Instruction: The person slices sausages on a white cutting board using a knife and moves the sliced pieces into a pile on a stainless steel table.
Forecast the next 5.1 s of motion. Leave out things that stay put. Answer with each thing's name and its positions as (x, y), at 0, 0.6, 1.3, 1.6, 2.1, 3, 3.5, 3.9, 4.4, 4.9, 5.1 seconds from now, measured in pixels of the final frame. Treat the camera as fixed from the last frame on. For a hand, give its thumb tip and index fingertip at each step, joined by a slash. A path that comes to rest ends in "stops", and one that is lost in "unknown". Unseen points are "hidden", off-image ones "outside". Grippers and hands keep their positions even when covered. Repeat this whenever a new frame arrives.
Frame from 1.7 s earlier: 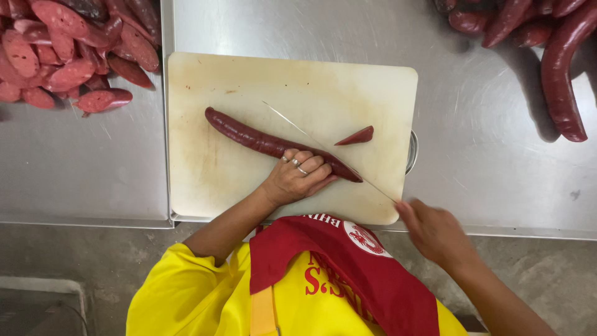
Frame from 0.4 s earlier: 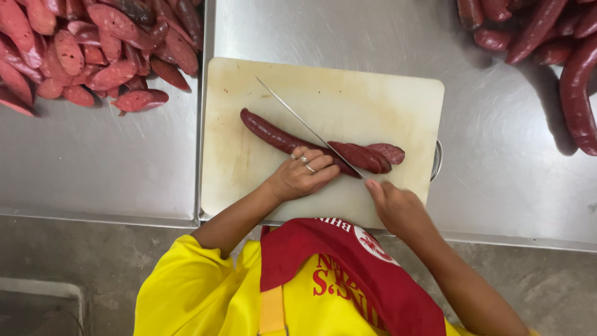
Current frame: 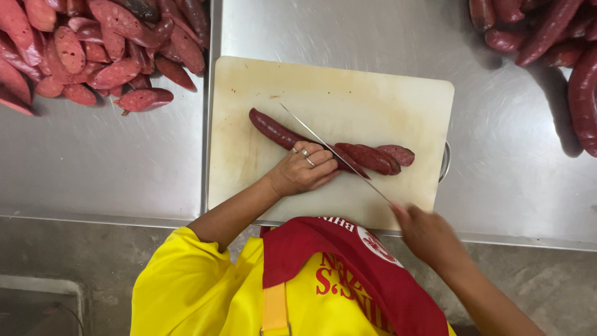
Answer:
large knife with wooden handle: (353, 169) (383, 211) (364, 207) (285, 123) (317, 170) (278, 134) (345, 205) (425, 221) (335, 157) outside (271, 60)
dark red sausage: (322, 154) (326, 156) (325, 157) (326, 152) (327, 156) (334, 159) (344, 158) (370, 145) (282, 82) hidden hidden
left hand: (335, 170)/(334, 166) (318, 168)/(318, 162) (296, 164)/(300, 160) (289, 170)/(297, 161) (286, 163)/(286, 156) (277, 158)/(277, 150) (270, 144)/(267, 136) (352, 121)/(341, 101) (294, 81)/(246, 50) outside outside
right hand: (396, 213)/(408, 222) (432, 262)/(451, 281) (404, 254)/(415, 266) (324, 173)/(336, 184) (353, 217)/(365, 228) (303, 173)/(315, 185) (384, 231)/(391, 267) (451, 233)/(431, 265) (350, 154)/(349, 193) (162, 11)/(190, 71) (291, 87)/(284, 128)

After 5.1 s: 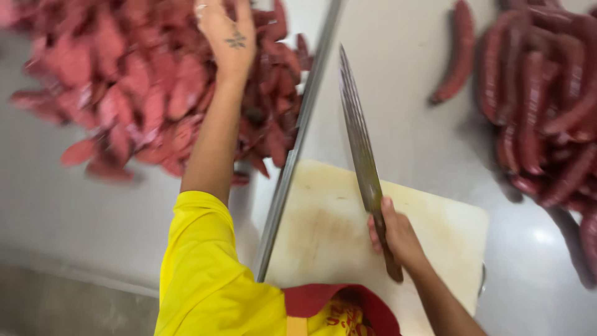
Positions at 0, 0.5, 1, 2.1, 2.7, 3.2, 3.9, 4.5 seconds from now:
large knife with wooden handle: (368, 173) (461, 280) (517, 265) (487, 335) (458, 316) (396, 263) (391, 263) (374, 255)
dark red sausage: (462, 56) (432, 64) (430, 196) (388, 278) (388, 277) (391, 280) stops
left hand: outside/(229, 1) (427, 96)/(416, 69) (426, 205)/(399, 202) (430, 302)/(431, 301) (426, 301)/(426, 299) (419, 300)/(421, 296) (402, 293)/(403, 290) (393, 292)/(395, 288)
right hand: (388, 197)/(370, 227) (469, 314)/(432, 324) (520, 320)/(478, 323) outside outside (459, 316)/(451, 304) (446, 314)/(443, 304) (424, 301)/(435, 310)

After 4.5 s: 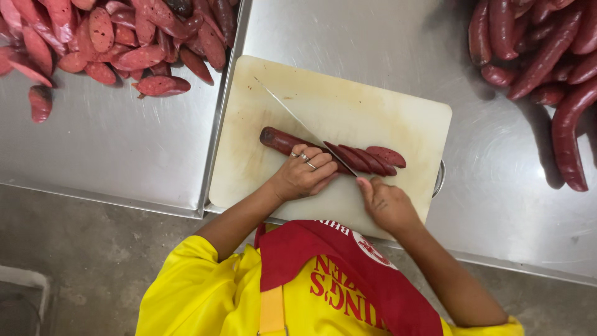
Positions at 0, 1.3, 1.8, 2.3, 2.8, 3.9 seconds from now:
large knife with wooden handle: (322, 143) (306, 136) (363, 194) (361, 201) (292, 130) (296, 141)
dark red sausage: (328, 156) (342, 155) (354, 159) (350, 156) (352, 153) (347, 151)
left hand: (332, 174)/(333, 167) (318, 168)/(319, 161) (314, 167)/(313, 158) (297, 159)/(298, 152) (295, 156)/(293, 149) (285, 152)/(283, 143)
right hand: (366, 185)/(378, 195) (348, 176)/(359, 188) (405, 241)/(406, 234) (397, 240)/(405, 250) (329, 168)/(339, 183) (330, 172)/(343, 191)

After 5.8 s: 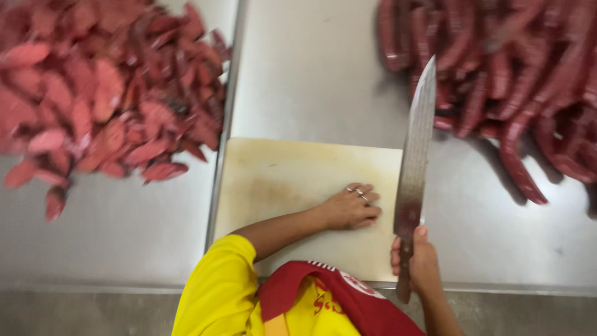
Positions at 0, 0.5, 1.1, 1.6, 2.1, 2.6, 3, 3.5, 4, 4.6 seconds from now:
large knife with wooden handle: (411, 182) (415, 223) (441, 227) (443, 198) (394, 217) (404, 234) (406, 236) (404, 243) (340, 190) (333, 188)
dark red sausage: (387, 33) (387, 33) (394, 28) (374, 122) (330, 182) (328, 186) stops
left hand: (371, 225)/(377, 211) (233, 68)/(215, 61) (396, 48)/(381, 39) (364, 139)/(349, 124) (342, 194)/(336, 177) (373, 209)/(368, 206) (371, 208)/(366, 205) (361, 208)/(360, 207) (349, 208)/(354, 204) (345, 205)/(348, 202)
right hand: (424, 226)/(396, 247) (431, 253)/(407, 274) (443, 241)/(421, 257) (455, 243)/(429, 254) (429, 250)/(427, 267) (452, 267)/(461, 277) (457, 269)/(466, 274) (448, 274)/(457, 284) (385, 221)/(389, 225) (372, 220)/(377, 224)

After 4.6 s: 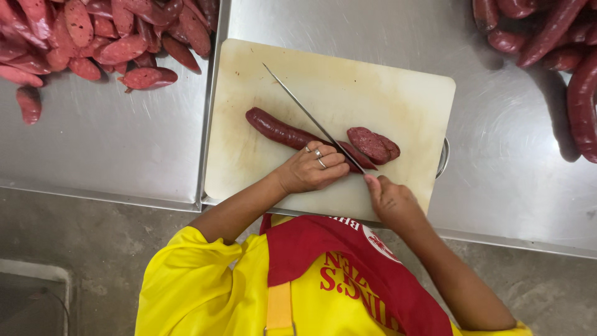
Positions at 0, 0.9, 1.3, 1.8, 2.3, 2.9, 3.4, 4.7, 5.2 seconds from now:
large knife with wooden handle: (331, 139) (371, 195) (319, 143) (364, 202) (339, 174) (303, 140) (290, 129) (292, 146) (318, 164)
dark red sausage: (317, 145) (319, 152) (315, 152) (319, 151) (329, 152) (330, 154) (328, 151) (334, 151) (342, 144)
left hand: (340, 171)/(343, 168) (310, 167)/(316, 163) (310, 166)/(314, 160) (299, 161)/(301, 157) (294, 160)/(300, 155) (282, 160)/(289, 150) (280, 155)/(284, 146) (269, 140)/(268, 130) (270, 128)/(268, 119)
right hand: (374, 185)/(379, 188) (419, 250)/(428, 246) (361, 191)/(366, 200) (402, 250)/(413, 262) (380, 227)/(379, 219) (338, 189)/(346, 199) (323, 181)/(328, 181) (318, 192)/(327, 199) (347, 191)/(355, 218)

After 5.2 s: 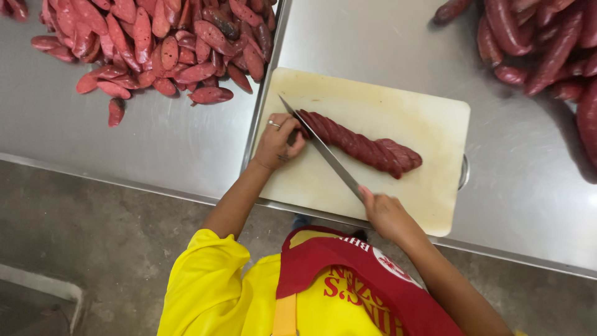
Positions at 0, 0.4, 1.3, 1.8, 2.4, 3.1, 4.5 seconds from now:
large knife with wooden handle: (338, 166) (461, 203) (224, 40) (397, 91) (475, 151) (506, 150) (451, 165)
dark red sausage: (357, 146) (370, 140) outside hidden hidden hidden hidden
dark red sausage: (452, 9) (452, 9) (452, 9) (452, 9) (452, 9) (452, 9) (369, 127)
left hand: (297, 134)/(296, 125) (333, 100)/(332, 97) outside (349, 154)/(358, 129) (391, 187)/(410, 167) outside (398, 144)/(399, 132)
right hand: (363, 187)/(372, 216) (478, 222)/(459, 255) (252, 41)/(257, 88) (412, 127)/(392, 156) (478, 191)/(442, 202) (514, 192)/(477, 204) (492, 200)/(488, 224)

